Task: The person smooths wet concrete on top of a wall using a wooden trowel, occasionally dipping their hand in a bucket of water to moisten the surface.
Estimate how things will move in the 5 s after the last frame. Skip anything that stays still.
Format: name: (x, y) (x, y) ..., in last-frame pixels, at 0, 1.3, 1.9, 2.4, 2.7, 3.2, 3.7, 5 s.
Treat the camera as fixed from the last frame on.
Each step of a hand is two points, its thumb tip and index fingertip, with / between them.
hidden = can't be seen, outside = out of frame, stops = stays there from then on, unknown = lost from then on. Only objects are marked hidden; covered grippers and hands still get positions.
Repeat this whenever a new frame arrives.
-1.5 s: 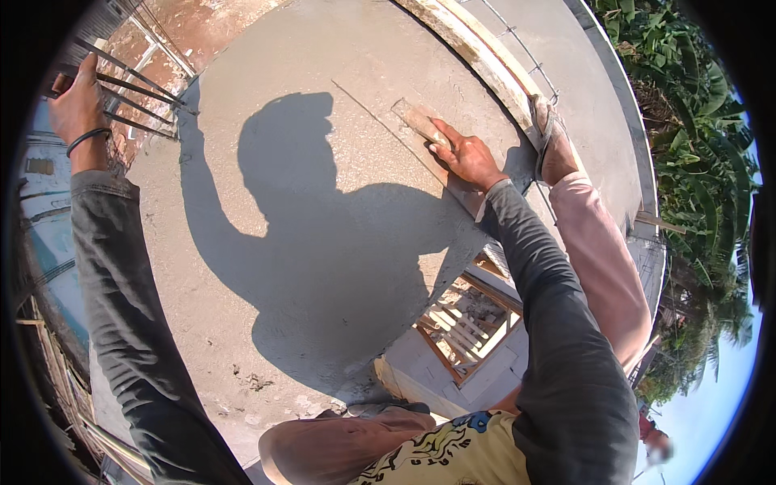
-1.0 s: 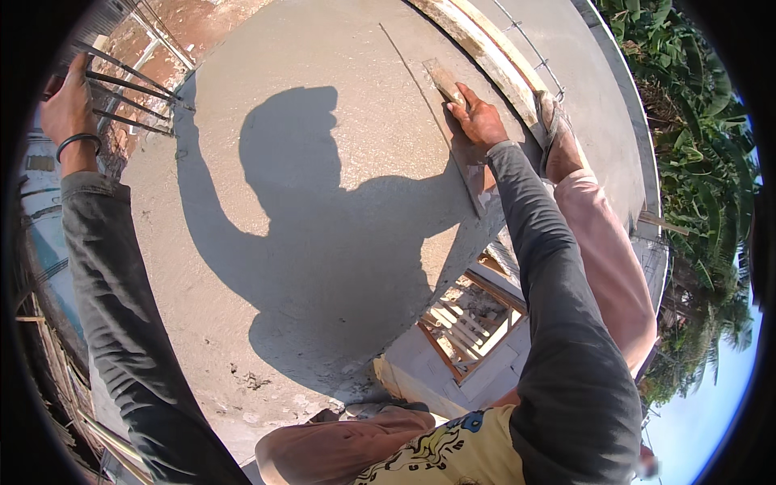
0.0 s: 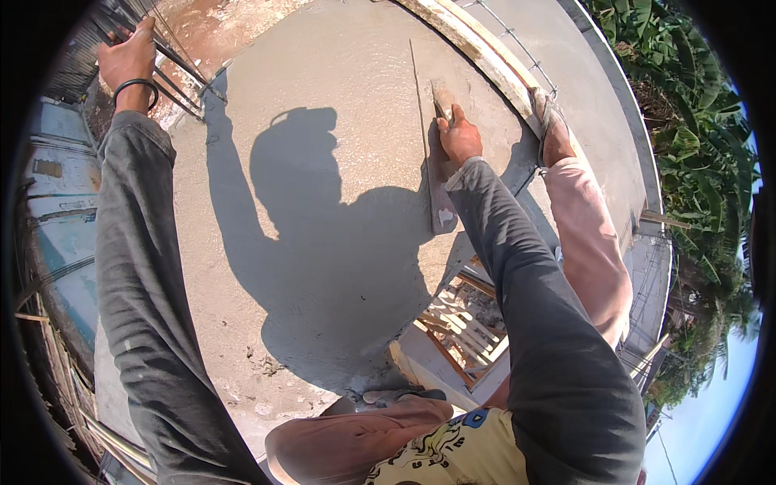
long flat trowel with wooden handle: (443, 119) (448, 165) (413, 177) (439, 177) (453, 212) (471, 197) (455, 159) (303, 225)
left hand: (148, 17)/(129, 39) (152, 18)/(135, 37) (156, 17)/(140, 34) (157, 16)/(136, 34) (149, 21)/(132, 40) (153, 17)/(134, 34) (161, 16)/(139, 30) (155, 101)/(116, 137)
right hand: (435, 124)/(450, 110) (443, 167)/(462, 150) (427, 185)/(445, 165) (451, 184)/(469, 168) (455, 213)/(478, 201) (467, 186)/(485, 185) (450, 164)/(467, 148) (308, 251)/(290, 218)

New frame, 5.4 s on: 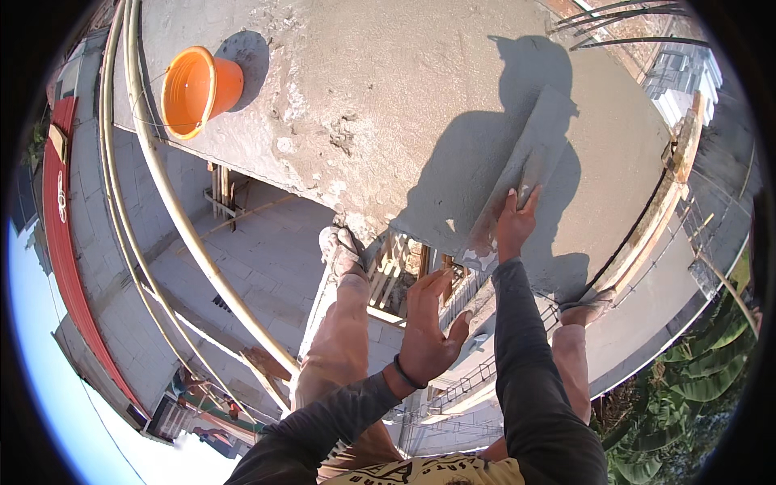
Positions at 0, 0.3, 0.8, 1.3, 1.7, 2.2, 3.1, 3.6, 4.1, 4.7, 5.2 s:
long flat trowel with wooden handle: (526, 170) (487, 134) (399, 131) (444, 40) (335, 154) (514, 179) (534, 236) (395, 178) (503, 192) (476, 211) (539, 198)
left hand: (464, 317)/(449, 276) (423, 319)/(402, 284) (351, 328)/(320, 281) (340, 333)/(316, 285) (388, 336)/(365, 301) (424, 346)/(417, 314) (421, 379)/(426, 346) (391, 314)/(384, 275) (183, 114)/(166, 135) (192, 113)/(193, 120) (180, 112)/(183, 115)
right hand: (513, 191)/(540, 186) (479, 140)/(505, 137) (402, 150)/(409, 122) (440, 37)/(462, 22) (341, 176)/(341, 149) (511, 180)/(532, 179) (524, 237)/(540, 240) (392, 191)/(416, 173) (497, 198)/(519, 199) (458, 233)/(477, 233) (534, 197)/(541, 212)

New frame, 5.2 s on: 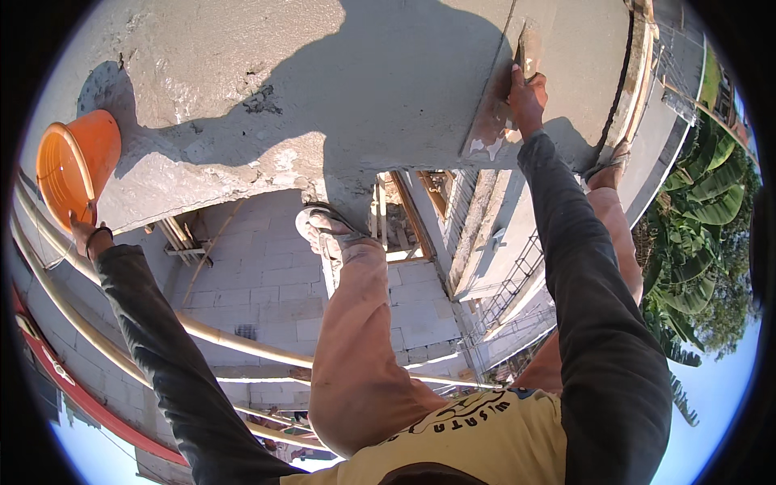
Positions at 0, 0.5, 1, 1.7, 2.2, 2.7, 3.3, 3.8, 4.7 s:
long flat trowel with wooden handle: (519, 67) (520, 61) (503, 50) (506, 55) (486, 102) (459, 96) (430, 122) (453, 111) (477, 45)
left hand: (74, 214)/(81, 213) (83, 223)/(86, 221) (68, 242)/(78, 249) (444, 439)/(428, 363) (450, 428)/(494, 370) (428, 307)/(455, 279) (411, 315)/(435, 281) (443, 318)/(464, 287) (435, 315)/(452, 282)
right hand: (514, 67)/(527, 81) (512, 61)/(526, 77) (499, 58)/(514, 67) (506, 67)/(519, 68) (479, 114)/(500, 103) (445, 103)/(468, 83) (413, 131)/(437, 110) (441, 111)/(467, 93) (472, 49)/(491, 39)

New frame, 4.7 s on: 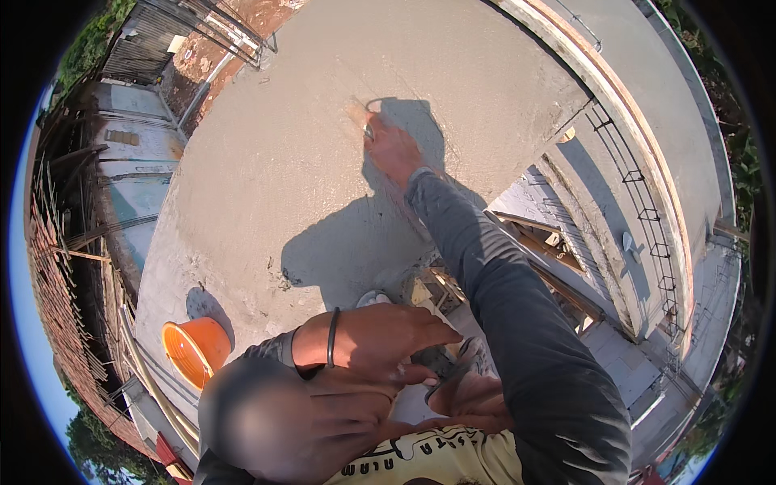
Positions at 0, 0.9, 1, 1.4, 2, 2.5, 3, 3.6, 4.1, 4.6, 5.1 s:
long flat trowel with wooden handle: (372, 133) (386, 102) (387, 105) (422, 100) (410, 164) (426, 114) (444, 116) (467, 107) (513, 112) (501, 131) (491, 147)
left hand: (429, 383)/(455, 340) (417, 375)/(447, 332) (399, 371)/(425, 329) (402, 364)/(430, 317) (401, 364)/(430, 319) (389, 355)/(416, 310) (394, 356)/(420, 310) (393, 356)/(422, 312) (396, 347)/(425, 301) (396, 352)/(429, 309) (412, 353)/(445, 312)
right hand: (369, 140)/(377, 118) (380, 100)/(389, 84) (384, 105)/(395, 89) (420, 100)/(436, 85) (407, 150)/(422, 126) (423, 119)/(441, 104) (441, 120)/(458, 104) (469, 108)/(483, 90) (511, 109)/(527, 100) (497, 133)/(517, 123) (491, 150)/(511, 137)

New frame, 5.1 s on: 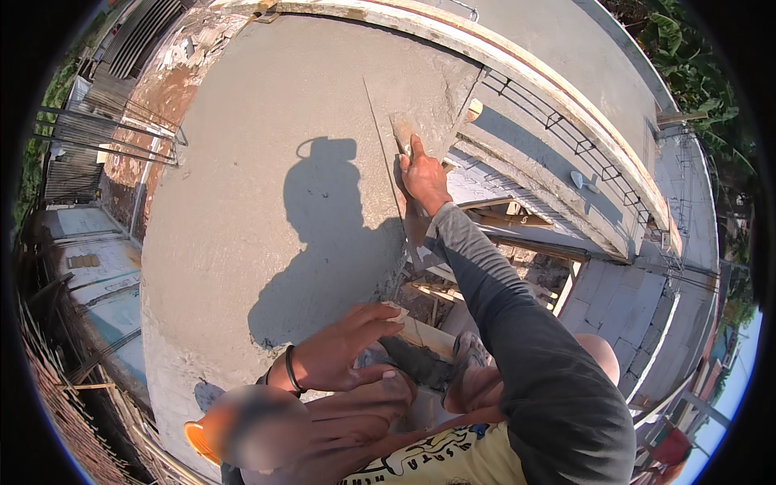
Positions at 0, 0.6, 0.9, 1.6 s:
long flat trowel with wooden handle: (403, 155) (438, 164) (444, 172) (401, 181)
right hand: (403, 158)/(418, 137) (431, 171)/(451, 153) (437, 170)/(457, 153) (403, 194)/(413, 168)

